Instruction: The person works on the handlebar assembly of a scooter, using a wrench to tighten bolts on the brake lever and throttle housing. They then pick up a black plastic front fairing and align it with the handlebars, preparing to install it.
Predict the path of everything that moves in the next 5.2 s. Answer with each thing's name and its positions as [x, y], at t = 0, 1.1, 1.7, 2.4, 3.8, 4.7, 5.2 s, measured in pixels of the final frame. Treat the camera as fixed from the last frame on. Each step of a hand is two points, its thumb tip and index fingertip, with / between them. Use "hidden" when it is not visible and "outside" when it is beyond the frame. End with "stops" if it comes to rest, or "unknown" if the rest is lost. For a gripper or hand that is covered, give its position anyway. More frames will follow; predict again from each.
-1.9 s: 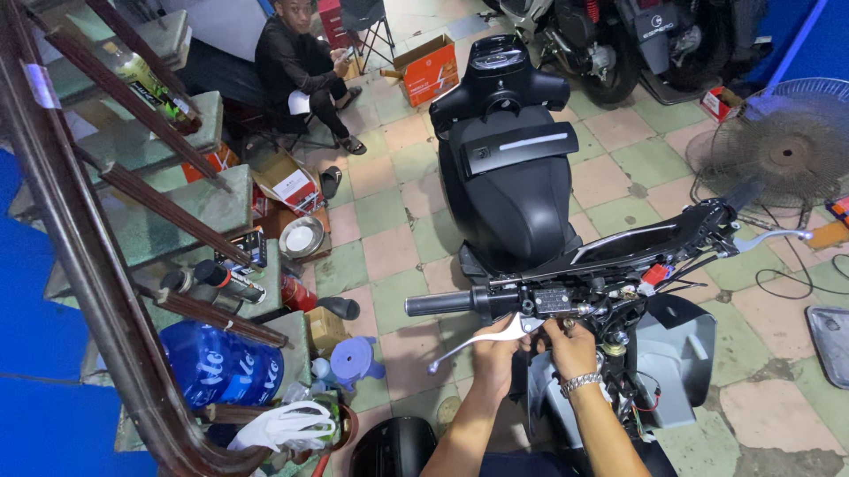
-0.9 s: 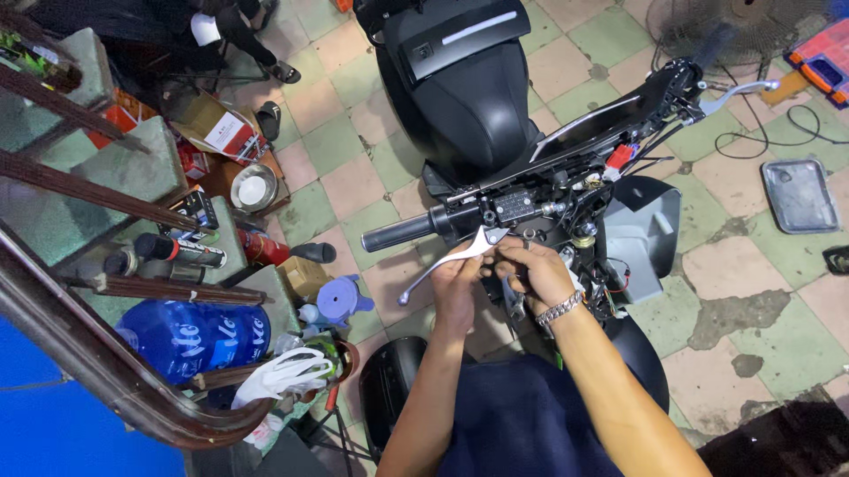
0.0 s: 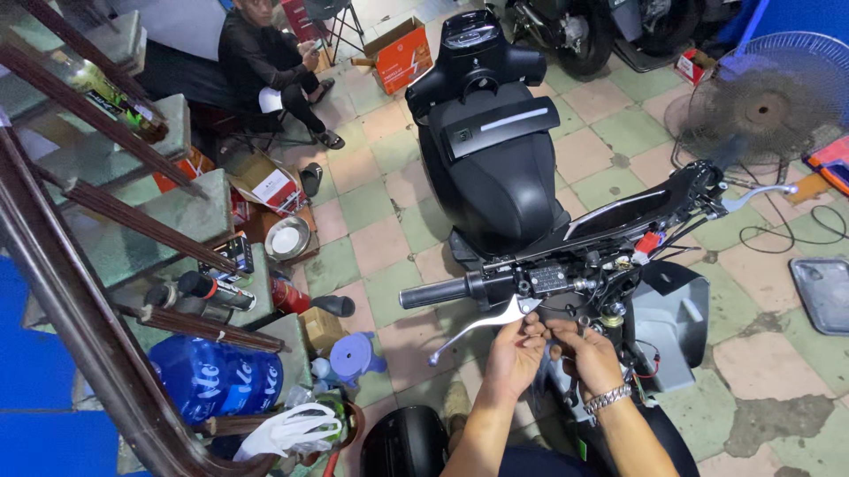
silver wrench: [568, 350] [576, 359] [580, 365] [576, 367] [575, 370] [571, 369] [565, 351]
left hand: [520, 311]/[527, 309] [522, 316]/[531, 314] [521, 321]/[530, 315] [524, 322]/[529, 318] [528, 329]/[537, 326] [529, 315]/[539, 315] [511, 310]/[527, 307]
right hand: [560, 331]/[550, 324] [566, 340]/[560, 336] [568, 347]/[561, 342] [570, 350]/[562, 346] [565, 351]/[557, 348] [560, 350]/[553, 347] [562, 331]/[549, 335]

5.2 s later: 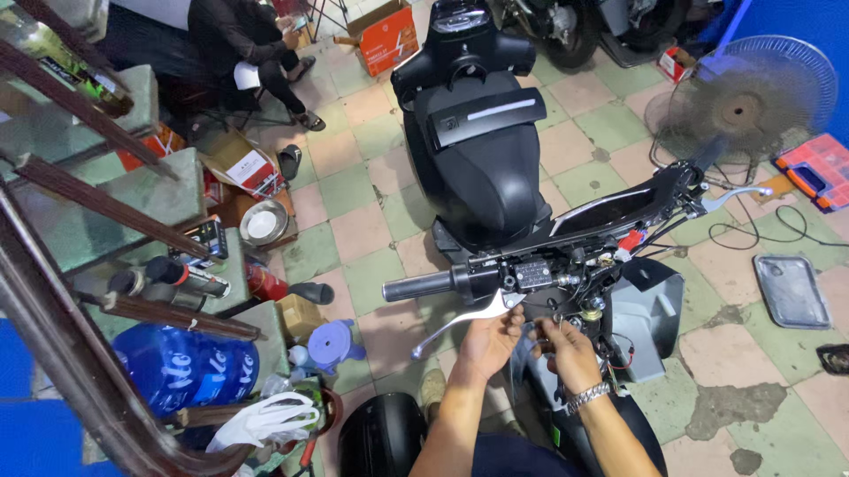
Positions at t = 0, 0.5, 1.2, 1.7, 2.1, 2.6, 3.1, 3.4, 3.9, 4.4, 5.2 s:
silver wrench: [550, 344] [531, 344] [511, 379] [506, 385] [497, 372] [494, 376] [532, 352] [526, 353] [529, 358] [529, 365] [563, 323]
scooter handlebar assembly with levers: [581, 245] [581, 245] [572, 248] [576, 247] [562, 242] [565, 246] [557, 246] [584, 243] [593, 244] stops
left hand: [498, 304]/[514, 300] [508, 319]/[516, 305] [501, 336]/[509, 317] [474, 344]/[491, 324] [472, 344]/[486, 323] [472, 346]/[484, 332] [486, 341]/[494, 322] [498, 328]/[508, 317] [511, 336]/[522, 315] stops
right hand: [548, 324]/[535, 328] [528, 321]/[521, 323] [518, 349]/[515, 334] [516, 361]/[530, 339] [524, 343]/[524, 329] [517, 341]/[522, 326] [526, 335]/[524, 354] [528, 334]/[524, 346] [540, 340]/[528, 346] [535, 344]/[524, 344] [553, 327]/[557, 338]

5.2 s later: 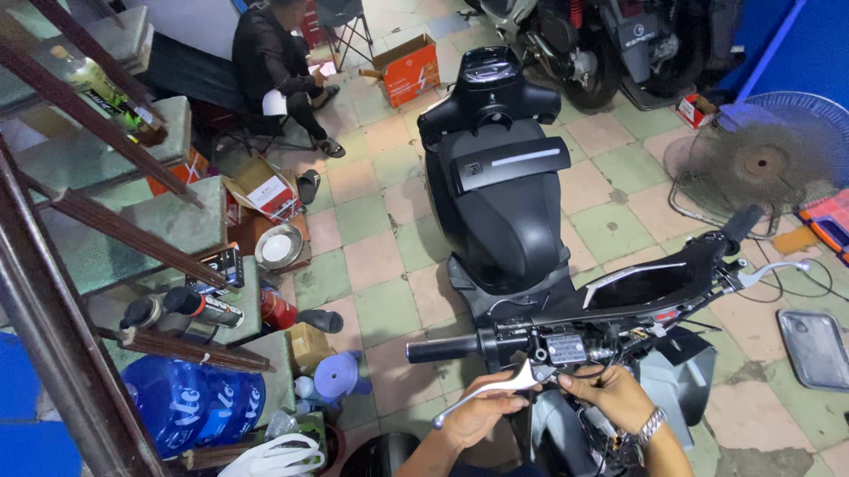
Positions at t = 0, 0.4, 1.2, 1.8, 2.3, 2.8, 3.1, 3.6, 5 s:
silver wrench: [576, 379] [548, 415] [547, 420] [528, 422] [562, 404] [561, 407] [565, 400] [509, 416] [570, 376]
right hand: [565, 382]/[568, 393] [545, 403]/[535, 406] [544, 414]/[532, 409] [523, 414]/[515, 404] [558, 400]/[552, 402] [558, 407]/[555, 407] [565, 399]/[566, 408] [510, 411]/[505, 392] [581, 376]/[580, 375]

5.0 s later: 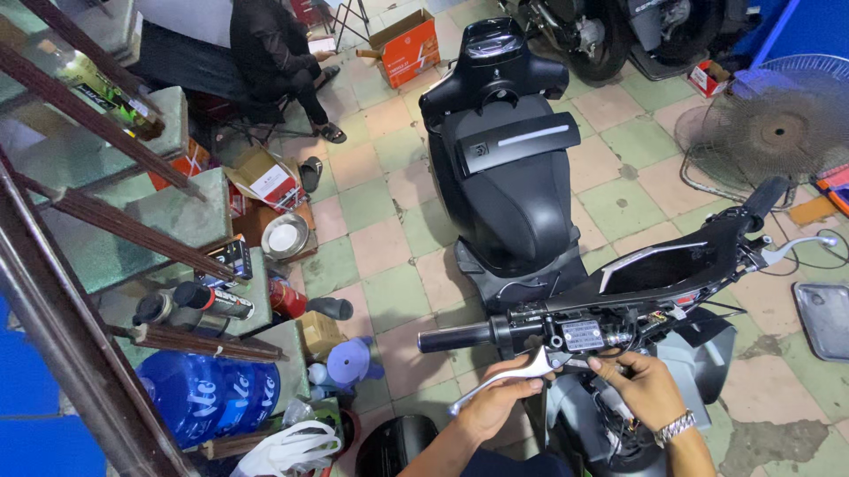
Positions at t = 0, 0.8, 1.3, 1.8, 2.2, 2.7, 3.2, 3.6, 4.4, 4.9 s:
silver wrench: [584, 364] [519, 406] [581, 371] [523, 412] [577, 370] [511, 408] [559, 417] [545, 401] [557, 411] [546, 396]
scooter handlebar assembly with levers: [631, 297] [631, 297] [631, 297] [631, 297] [631, 297] [631, 297] [631, 297] [631, 297] [631, 297] [607, 313]
left hand: [539, 389]/[551, 371] [534, 394]/[552, 372] [531, 391]/[545, 378] [532, 386]/[548, 374] [527, 386]/[540, 364] [528, 388]/[548, 374] [539, 396]/[556, 375] [522, 373]/[545, 368] [522, 373]/[540, 368] [497, 369]/[508, 368]
right hand: [596, 364]/[594, 363] [521, 407]/[516, 388] [591, 370]/[593, 378] [527, 405]/[516, 392] [577, 379]/[579, 375] [524, 397]/[513, 396] [555, 394]/[552, 419] [554, 387]/[537, 409] [559, 393]/[558, 423] [546, 380]/[567, 411]

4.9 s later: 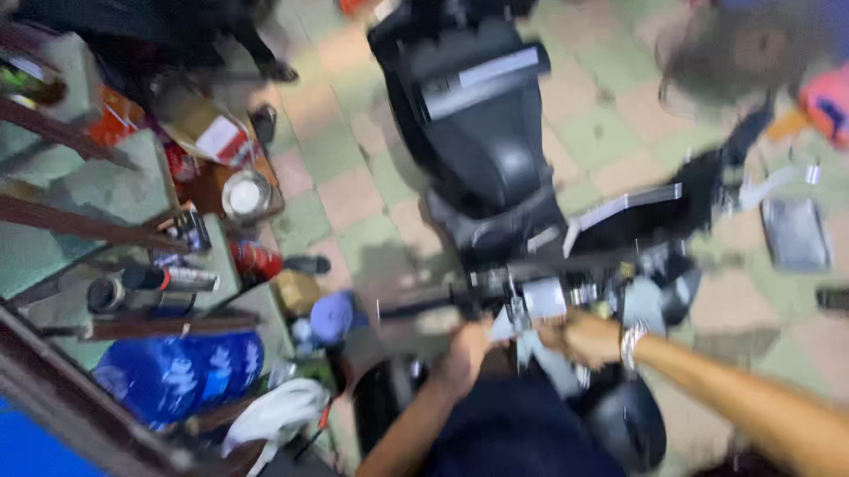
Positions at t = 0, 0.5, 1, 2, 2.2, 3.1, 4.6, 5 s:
silver wrench: [542, 335] [530, 321] [507, 353] [453, 361] [450, 359] [517, 227] hidden hidden
black plastic headlight fairing: [444, 13] [444, 13] [444, 13] [444, 13] [444, 13] [444, 13] outside outside
scooter handlebar assembly with levers: [597, 254] [582, 246] [573, 242] [561, 247] [557, 245] stops
left hand: [488, 319]/[499, 318] [487, 385]/[474, 340] [427, 354]/[420, 279] [406, 350]/[407, 273] [406, 350]/[410, 273] [411, 258]/[414, 260] [442, 36]/[454, 37] outside
right hand: [538, 325]/[560, 352] [522, 323]/[527, 334] [490, 354]/[496, 379] [430, 357]/[432, 375] [426, 356]/[428, 367] [425, 307]/[424, 309] [311, 203]/[325, 203] [318, 189]/[329, 186]

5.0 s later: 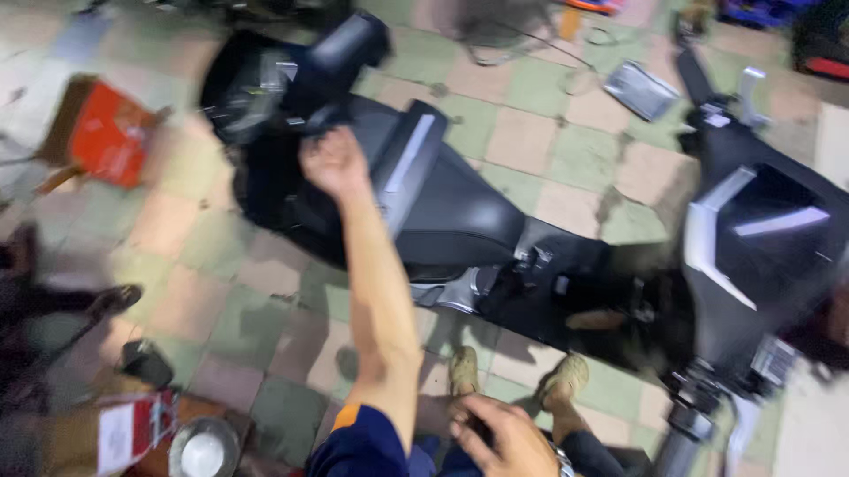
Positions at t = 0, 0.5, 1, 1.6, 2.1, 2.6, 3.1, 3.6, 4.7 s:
black plastic headlight fairing: [285, 99] [299, 160] outside [785, 383] [791, 333] [733, 279] [707, 262] [726, 250] [776, 242]
left hand: [304, 137]/[308, 137] [358, 205]/[387, 142] [700, 405]/[701, 356] [729, 406]/[736, 372] outside/[771, 432] [725, 371]/[688, 348] [697, 361]/[663, 338] [749, 331]/[729, 343] [717, 236]/[695, 223]
right hand: [457, 431]/[455, 412] outside outside [825, 381]/[789, 355] [844, 319]/[792, 288] [786, 256]/[745, 235] [745, 309]/[720, 301] [729, 246]/[706, 243] [723, 205]/[718, 207]

